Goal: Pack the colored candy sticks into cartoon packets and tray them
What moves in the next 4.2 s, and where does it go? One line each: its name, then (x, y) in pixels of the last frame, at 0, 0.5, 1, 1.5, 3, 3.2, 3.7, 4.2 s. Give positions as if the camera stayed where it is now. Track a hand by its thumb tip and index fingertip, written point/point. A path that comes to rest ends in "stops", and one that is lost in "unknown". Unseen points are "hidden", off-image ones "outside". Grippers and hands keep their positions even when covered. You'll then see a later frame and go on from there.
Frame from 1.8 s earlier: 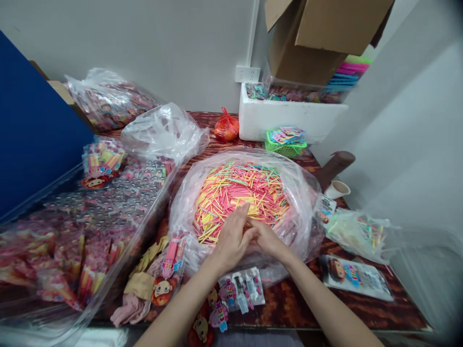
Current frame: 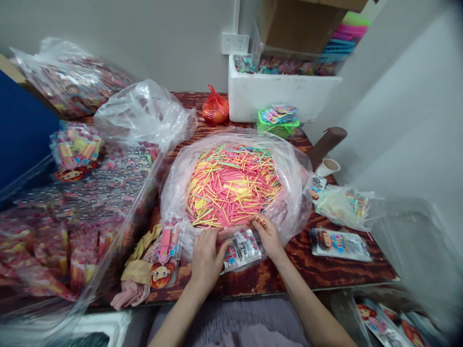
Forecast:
clear cartoon candy packet: (221, 253) (221, 254) (217, 257) (211, 255) (212, 262) (214, 262) (208, 264) (207, 266)
bunch of yellow candy sticks: (259, 222) (259, 223) (259, 223) hidden (231, 220) (229, 224) (211, 247) (209, 258)
left hand: (227, 239)/(224, 232) (218, 234)/(223, 234) (216, 230)/(217, 241) (208, 229)/(210, 237) (212, 240)/(217, 238) (213, 241)/(219, 238) (210, 243)/(213, 236) (203, 235)/(208, 232)
right hand: (253, 221)/(250, 222) (253, 222)/(249, 223) (252, 221)/(249, 223) (243, 199)/(238, 201) (227, 212)/(230, 214) (221, 219)/(222, 221) (218, 233)/(213, 222) (216, 244)/(213, 241)

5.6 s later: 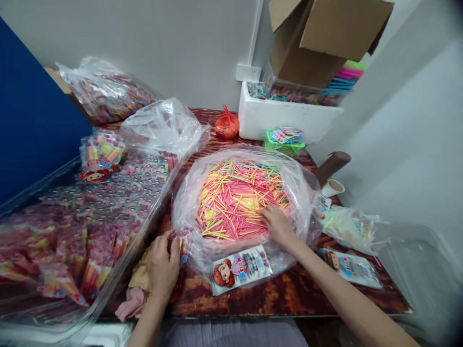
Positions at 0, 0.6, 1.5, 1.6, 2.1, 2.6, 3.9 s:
clear cartoon candy packet: (181, 253) (180, 255) (174, 271) stops
clear cartoon candy packet: (241, 269) (241, 269) (241, 269) (241, 269) (241, 269) (251, 268) (233, 275)
bunch of yellow candy sticks: (182, 249) (182, 249) (177, 257) stops
left hand: (178, 238)/(176, 231) (179, 239)/(175, 229) (292, 263)/(292, 236) (287, 262)/(290, 236) (281, 269)/(283, 239) (245, 265)/(245, 249) (228, 247)/(228, 260)
right hand: (263, 216)/(260, 218) (262, 218)/(259, 220) (273, 244)/(265, 239) (272, 243)/(264, 241) (271, 242)/(265, 242) (264, 240)/(258, 240) (260, 240)/(253, 238)

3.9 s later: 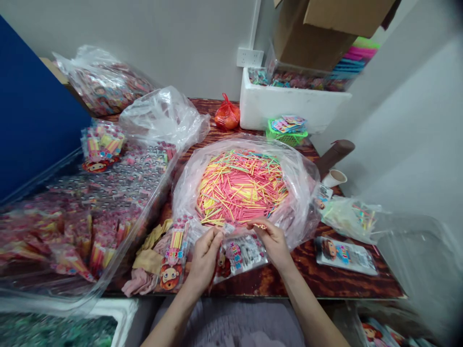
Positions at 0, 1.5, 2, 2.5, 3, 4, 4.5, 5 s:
clear cartoon candy packet: (226, 257) (214, 262) (216, 263) (217, 262) (212, 257) (189, 259) (168, 256) (171, 257)
stack of empty cartoon packets: (243, 256) (243, 256) (243, 256) (243, 256) (243, 256) (243, 256) (235, 261) (235, 258)
bunch of pink and yellow candy sticks: (258, 227) (258, 213) (246, 201) (237, 209) (229, 212) (198, 242) (171, 247) (176, 246)
left hand: (223, 233)/(223, 245) (221, 231)/(222, 233) (222, 231)/(226, 233) (223, 232)/(228, 233) (216, 231)/(219, 226) (190, 232)/(193, 230) (163, 232)/(165, 231) (167, 231)/(170, 228)
right hand: (255, 227)/(248, 225) (257, 208)/(257, 206) (245, 194)/(245, 193) (231, 207)/(228, 209) (226, 220)/(227, 202) (230, 241)/(227, 236) (242, 283)/(243, 273) (254, 251)/(251, 246)

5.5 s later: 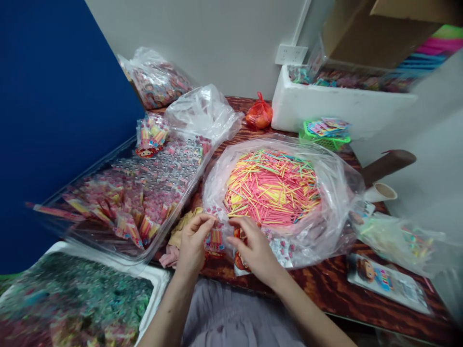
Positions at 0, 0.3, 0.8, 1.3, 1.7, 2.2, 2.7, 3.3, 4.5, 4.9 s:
clear cartoon candy packet: (214, 240) (211, 238) (208, 240) (208, 226) (200, 241) stops
clear cartoon candy packet: hidden hidden hidden (259, 237) (266, 242) hidden hidden hidden (258, 249) (248, 247)
bunch of pink and yellow candy sticks: (215, 237) (210, 239) (207, 238) (205, 232) (203, 228) stops
left hand: (213, 220)/(214, 222) (214, 220)/(218, 221) (208, 221)/(209, 222) (206, 210)/(201, 200) (254, 242)/(262, 238) (272, 259)/(278, 256) (268, 248)/(272, 243) (288, 208)/(290, 196) (256, 234)/(264, 227) (246, 226)/(248, 226)
right hand: (232, 235)/(228, 227) (223, 235)/(219, 240) (230, 234)/(222, 231) (287, 218)/(282, 217) (279, 218)/(277, 217) (284, 216)/(281, 215) (286, 208)/(286, 210) (281, 216)/(281, 219) (292, 222)/(286, 220) (281, 219)/(275, 218)

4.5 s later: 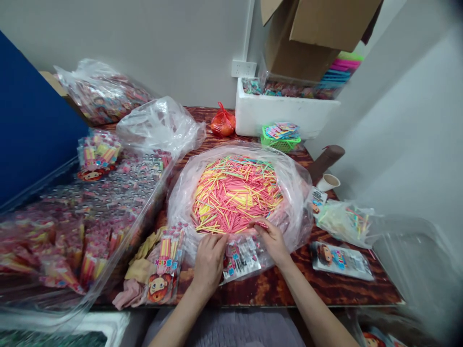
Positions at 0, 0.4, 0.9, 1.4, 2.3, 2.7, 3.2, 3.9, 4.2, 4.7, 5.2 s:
clear cartoon candy packet: (231, 258) (220, 259) (216, 256) (215, 258) (213, 260) (212, 261) (209, 260) (183, 262) (164, 256) (168, 244) (164, 259)
bunch of pink candy sticks: (258, 226) (250, 225) (243, 224) (240, 226) (222, 218) (219, 223) (213, 230) (188, 254) (167, 253) (170, 238) (168, 241)
left hand: (223, 245)/(231, 235) (211, 238)/(213, 238) (203, 238)/(208, 237) (200, 241)/(206, 240) (203, 242)/(210, 243) (202, 242)/(210, 242) (201, 241)/(206, 241) (183, 244)/(190, 243) (156, 250)/(161, 248) (179, 238)/(173, 226) (229, 243)/(230, 245)
right hand: (255, 225)/(250, 224) (244, 224)/(239, 224) (238, 224)/(232, 225) (234, 226)/(228, 227) (222, 208)/(219, 209) (215, 215)/(214, 217) (207, 228)/(204, 228) (193, 246)/(188, 247) (226, 229)/(221, 230) (263, 229)/(260, 230) (255, 219)/(251, 219)

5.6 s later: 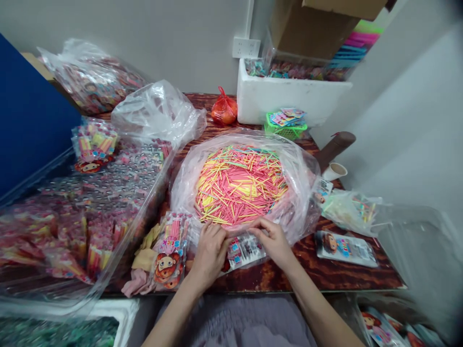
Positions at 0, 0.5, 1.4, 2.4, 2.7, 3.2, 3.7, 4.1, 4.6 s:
clear cartoon candy packet: (242, 250) (237, 252) (230, 254) (231, 252) (232, 252) (231, 253) (228, 254) stops
bunch of pink candy sticks: hidden hidden hidden (266, 212) (263, 218) (265, 220) (266, 223) (264, 219) (245, 208)
left hand: (230, 237)/(231, 243) (232, 245)/(230, 256) (222, 240)/(227, 241) (220, 237)/(224, 240) (223, 239)/(228, 240) (220, 238)/(224, 240) (215, 237)/(219, 240) (216, 238)/(220, 240) (209, 241)/(214, 245)
right hand: (250, 228)/(251, 234) (246, 237)/(246, 246) (256, 211)/(254, 210) (261, 216)/(259, 217) (258, 220)/(256, 222) (261, 221)/(258, 223) (261, 223)/(257, 224) (260, 217)/(253, 218) (245, 201)/(242, 202)

